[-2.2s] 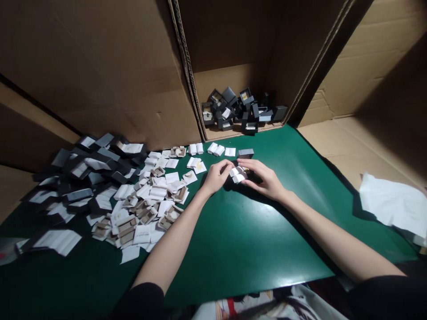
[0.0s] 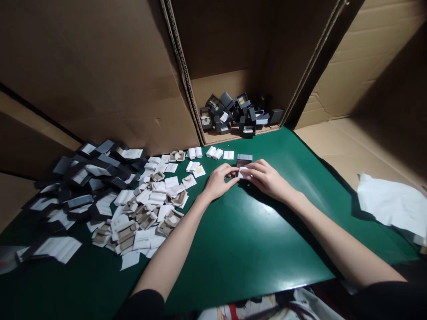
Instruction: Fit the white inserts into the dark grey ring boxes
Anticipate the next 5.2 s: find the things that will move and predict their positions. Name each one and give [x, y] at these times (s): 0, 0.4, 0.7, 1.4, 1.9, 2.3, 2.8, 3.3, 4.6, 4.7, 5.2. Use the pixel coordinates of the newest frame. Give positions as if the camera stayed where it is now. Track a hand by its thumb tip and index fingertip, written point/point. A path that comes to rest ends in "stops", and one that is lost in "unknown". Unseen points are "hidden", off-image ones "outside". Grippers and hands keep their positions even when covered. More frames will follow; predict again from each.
left hand: [239, 179]/[242, 171] [234, 177]/[240, 169] [236, 178]/[240, 170] [240, 179]/[241, 176] [240, 178]/[241, 175] [240, 178]/[240, 175] [240, 178]/[240, 176] [243, 179]/[243, 179] [255, 193]/[253, 175] [254, 193]/[254, 175] [211, 179]/[209, 163]
right hand: [248, 179]/[240, 171] [251, 175]/[239, 171] [250, 174]/[241, 173] [250, 176]/[242, 176] [249, 176]/[243, 175] [248, 175]/[243, 174] [249, 174]/[247, 176] [248, 177]/[248, 178] [265, 158]/[256, 168] [265, 159]/[256, 169] [260, 163]/[255, 172]

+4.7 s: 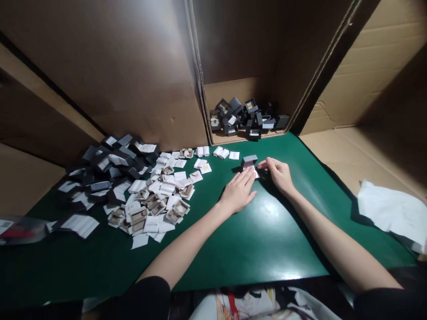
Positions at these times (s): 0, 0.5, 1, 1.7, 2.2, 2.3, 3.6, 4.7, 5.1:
dark grey ring box: [250, 164] [244, 168] [244, 168] [245, 170] [244, 172] [244, 172] [243, 173] [247, 177] [249, 179]
white ring box insert: [254, 174] [242, 173] [242, 173] [241, 176] [242, 178] [242, 179] [248, 170] [248, 179] [250, 181]
white insert with yellow glue spot: [205, 168] [210, 168] stops
left hand: [256, 191]/[257, 174] [216, 175]/[216, 161] [213, 173]/[217, 163] [216, 171]/[216, 164] [210, 163]/[213, 163] [207, 162]/[210, 163] [242, 187]/[239, 160] [248, 187]/[239, 162] [250, 190]/[242, 163]
right hand: [268, 159]/[260, 168] [264, 163]/[259, 172] [255, 175]/[252, 180] [248, 182]/[244, 181] [250, 182]/[245, 182] [250, 182]/[245, 183] [254, 170]/[255, 171] [252, 174]/[253, 171] [254, 173]/[258, 169]

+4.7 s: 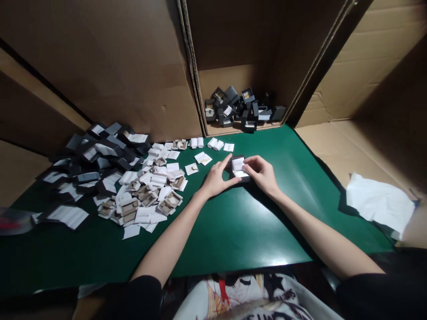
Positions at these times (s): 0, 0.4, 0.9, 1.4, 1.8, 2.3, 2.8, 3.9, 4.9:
left hand: [240, 179]/[232, 154] [242, 182]/[235, 156] [243, 183]/[238, 174] [245, 184]/[239, 177] [244, 184]/[240, 176] [244, 183]/[241, 175] [245, 182]/[242, 173] [238, 177]/[232, 155] [226, 161]/[246, 164]
right hand: [244, 166]/[245, 164] [247, 165]/[251, 161] [245, 172]/[251, 160] [245, 171]/[251, 160] [245, 170]/[251, 161] [245, 170]/[251, 161] [244, 169]/[248, 159] [240, 185]/[244, 152] [238, 187]/[246, 151]

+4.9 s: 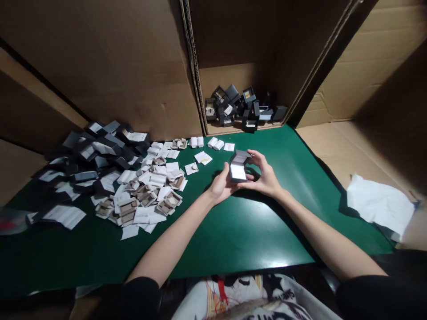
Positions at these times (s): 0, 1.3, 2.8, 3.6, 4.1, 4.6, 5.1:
dark grey ring box: [240, 166] [236, 172] [232, 173] [233, 175] [237, 175] [237, 175] [232, 175]
left hand: [227, 161]/[246, 164] [233, 165]/[246, 167] [228, 164]/[238, 165] [228, 164]/[239, 167] [234, 166]/[237, 162] [235, 168]/[237, 165] [227, 161]/[233, 166]
right hand: [239, 188]/[248, 151] [237, 190]/[245, 160] [238, 184]/[234, 178] [233, 187]/[233, 167] [237, 185]/[236, 168] [236, 185]/[234, 166] [233, 188]/[232, 164]

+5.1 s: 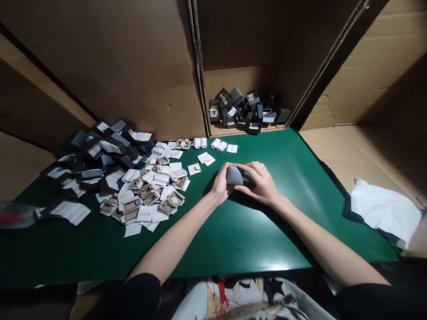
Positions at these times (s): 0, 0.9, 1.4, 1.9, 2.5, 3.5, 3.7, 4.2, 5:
dark grey ring box: [235, 176] [237, 173] [241, 175] [235, 169] [231, 165] [227, 159] [231, 161] [243, 171] [239, 181]
white ring box insert: hidden hidden [249, 201] [249, 201] [273, 225] [253, 152] [248, 156] [242, 167] [238, 184]
left hand: [230, 162]/[236, 167] [225, 158]/[237, 164] [231, 160]/[242, 168] [227, 162]/[243, 164] [231, 164]/[241, 164] [223, 153]/[228, 157] [228, 157]/[229, 156] [238, 165]/[239, 160] [237, 170]/[237, 171]
right hand: [235, 189]/[235, 165] [239, 178]/[237, 164] [257, 167]/[242, 169] [251, 164]/[243, 163] [279, 225]/[271, 204] [259, 147]/[248, 148] [252, 155]/[251, 151] [243, 162]/[241, 156] [240, 169]/[236, 168]

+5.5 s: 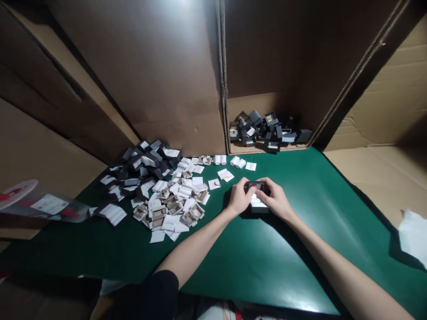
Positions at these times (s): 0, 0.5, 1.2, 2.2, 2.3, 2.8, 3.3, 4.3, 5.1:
dark grey ring box: [259, 197] [142, 152] [116, 175] hidden hidden hidden hidden hidden hidden
white ring box insert: [258, 202] [133, 152] hidden hidden hidden hidden hidden hidden hidden
left hand: [255, 187]/[254, 190] [132, 153]/[132, 155] [124, 179]/[110, 174] [154, 154]/[152, 146] [176, 156]/[177, 149] [218, 176]/[213, 166] [188, 175]/[186, 168] [165, 203]/[168, 200] [141, 182]/[142, 176]
right hand: [256, 190]/[256, 185] [254, 190]/[251, 189] [255, 190]/[251, 191] [273, 167]/[269, 162] [272, 164]/[268, 158] [272, 163]/[269, 160] [273, 165]/[271, 163] stops

